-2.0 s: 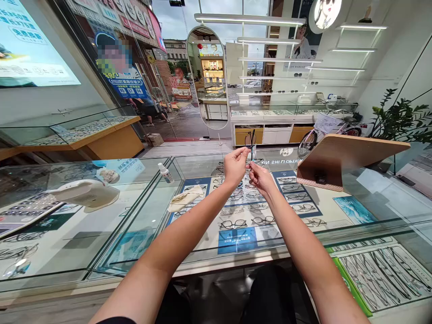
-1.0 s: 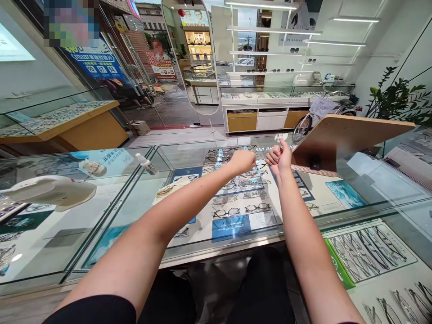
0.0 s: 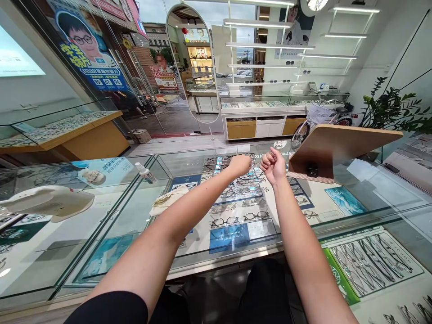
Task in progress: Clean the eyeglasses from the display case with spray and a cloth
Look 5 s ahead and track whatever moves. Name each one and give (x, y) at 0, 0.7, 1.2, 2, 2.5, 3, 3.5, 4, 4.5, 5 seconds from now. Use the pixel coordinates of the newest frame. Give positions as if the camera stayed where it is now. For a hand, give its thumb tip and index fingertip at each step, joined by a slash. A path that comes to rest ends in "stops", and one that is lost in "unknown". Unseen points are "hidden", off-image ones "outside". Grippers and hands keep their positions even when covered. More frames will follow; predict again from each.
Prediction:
thin metal eyeglasses with blue tag: (251, 165) (209, 157) (167, 164) (171, 169) (182, 165) (178, 170) (186, 169) (179, 167) (175, 165) (177, 171)
left hand: (250, 167)/(249, 167) (205, 157)/(207, 160) (162, 168)/(170, 168) (166, 173)/(173, 173) (167, 171)/(172, 173) (172, 175)/(177, 176) (178, 177)/(183, 177) (159, 168)/(165, 169) (156, 168)/(162, 168) (169, 176)/(175, 176)
right hand: (270, 146)/(276, 162) (257, 157)/(259, 164) (173, 168)/(180, 169) (173, 174)/(181, 176) (199, 159)/(202, 155) (180, 173)/(187, 168) (187, 172)/(192, 164) (193, 173)/(199, 170) (181, 176)/(188, 167) (170, 184)/(171, 176)

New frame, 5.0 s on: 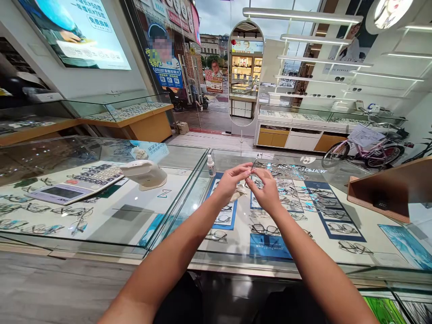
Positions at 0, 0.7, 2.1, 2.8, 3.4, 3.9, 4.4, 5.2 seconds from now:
small white spray bottle: (211, 166) (210, 162) (237, 177) (244, 186) (215, 161) (212, 163) (212, 163) (213, 168)
left hand: (251, 172)/(252, 173) (219, 164)/(208, 159) (240, 163)/(239, 183) (252, 174)/(245, 193) (223, 154)/(222, 161) (219, 159)/(217, 161) (219, 162)/(210, 154) (239, 194)/(238, 186)
right hand: (247, 179)/(246, 171) (254, 175)/(251, 174) (251, 178)/(248, 186) (264, 169)/(258, 173) stops

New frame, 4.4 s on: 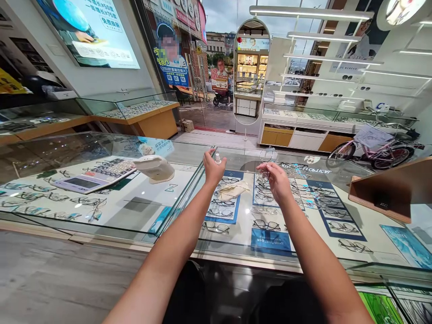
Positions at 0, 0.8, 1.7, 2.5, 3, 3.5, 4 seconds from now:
thin metal eyeglasses with blue tag: (263, 159) (263, 160) (263, 160) (256, 166) (251, 167) stops
beige cleaning cloth: (233, 189) (238, 187) (234, 171) (249, 165) (248, 167) (250, 166) (255, 166)
left hand: (224, 159)/(215, 151) (242, 190)/(241, 182) (235, 153)/(236, 160) (242, 150)/(248, 157) (251, 162)/(246, 162) (254, 163)/(252, 169) (255, 168)/(254, 164)
right hand: (266, 165)/(262, 168) (265, 166)/(259, 169) (265, 166)/(260, 169) (258, 170)/(253, 174) (254, 172)/(249, 177) (252, 175)/(248, 181) (255, 174)/(252, 177)

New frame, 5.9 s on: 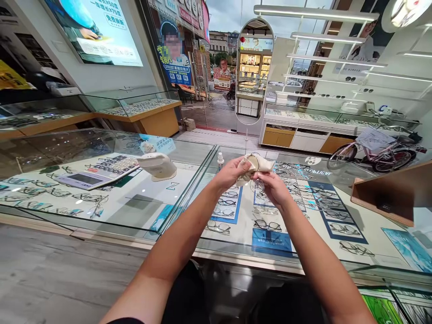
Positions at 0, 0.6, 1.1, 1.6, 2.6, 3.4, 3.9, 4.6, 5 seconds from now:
thin metal eyeglasses with blue tag: (253, 170) (258, 168) (261, 165) (252, 178) (255, 166) stops
beige cleaning cloth: (253, 167) (252, 166) (247, 170) (243, 191) (254, 185) (250, 185) (247, 187) (246, 184) (242, 187)
left hand: (254, 164)/(256, 166) (247, 154)/(253, 160) (241, 152)/(253, 160) (250, 168)/(250, 183) (262, 177)/(260, 175) (262, 172)/(253, 178) (261, 171)/(257, 175) (258, 167)/(256, 173) (257, 168)/(251, 178)
right hand: (257, 175)/(254, 179) (265, 170)/(262, 172) (267, 173)/(265, 179) (267, 181)/(265, 190) (258, 161)/(257, 164) (258, 163)/(258, 167) (257, 163)/(257, 166) (263, 163)/(259, 160) (259, 167)/(252, 166)

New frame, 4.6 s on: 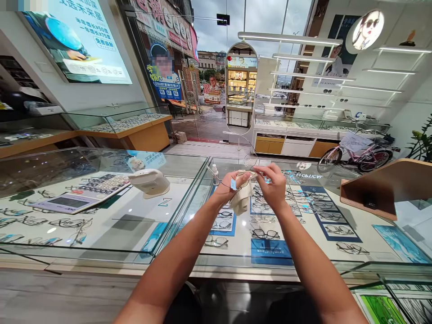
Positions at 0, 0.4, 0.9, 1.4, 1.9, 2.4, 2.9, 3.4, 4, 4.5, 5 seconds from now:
thin metal eyeglasses with blue tag: (248, 173) (248, 175) (253, 172) (256, 169) stops
beige cleaning cloth: (242, 193) (238, 197) (238, 186) (242, 173) (244, 177) (248, 184) (249, 182) (252, 180) (249, 184) stops
left hand: (252, 176)/(250, 182) (250, 177)/(246, 187) (238, 166)/(242, 172) (244, 176)/(243, 165) (236, 173)/(245, 168) (244, 188)/(252, 178) (254, 179)/(255, 175) (255, 176)/(249, 181) (259, 186)/(259, 182) (256, 177)/(255, 181) (257, 179)/(257, 177)
right hand: (256, 172)/(252, 169) (253, 176)/(246, 176) (266, 166)/(264, 165) (264, 167)/(265, 166) (262, 169)/(263, 170) (259, 172)/(259, 175) (255, 172)/(254, 175) stops

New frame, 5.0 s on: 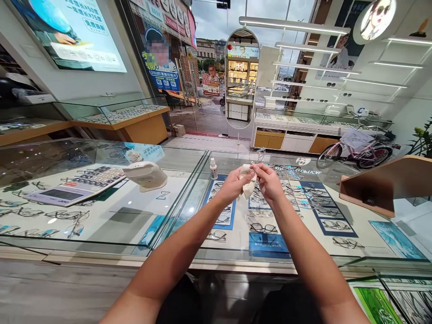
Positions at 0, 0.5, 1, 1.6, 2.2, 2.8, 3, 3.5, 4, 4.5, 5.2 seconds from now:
thin metal eyeglasses with blue tag: (255, 164) (254, 164) (254, 166) (249, 164) (246, 168) (249, 165) (249, 162) (246, 168) (241, 174) stops
beige cleaning cloth: (248, 181) (253, 182) (249, 183) (243, 179) (239, 182) (233, 168) (233, 164) (241, 164) (244, 168) (242, 170) (240, 173)
left hand: (256, 174)/(256, 172) (252, 172)/(257, 176) (254, 170)/(256, 173) (245, 164)/(246, 174) (248, 167)/(241, 180) (228, 153)/(236, 159) (226, 150)/(234, 156) (238, 158)/(245, 164) (246, 170)/(247, 167) (241, 162)/(243, 168) (247, 171)/(245, 172)
right hand: (254, 166)/(253, 168) (256, 165)/(255, 168) (252, 167)/(253, 169) (252, 167)/(249, 168) (251, 170)/(246, 169) (261, 164)/(258, 165) (261, 164)/(258, 166) (254, 171)/(252, 171) (246, 177)/(248, 181) (245, 177)/(243, 178) (248, 178)/(247, 180)

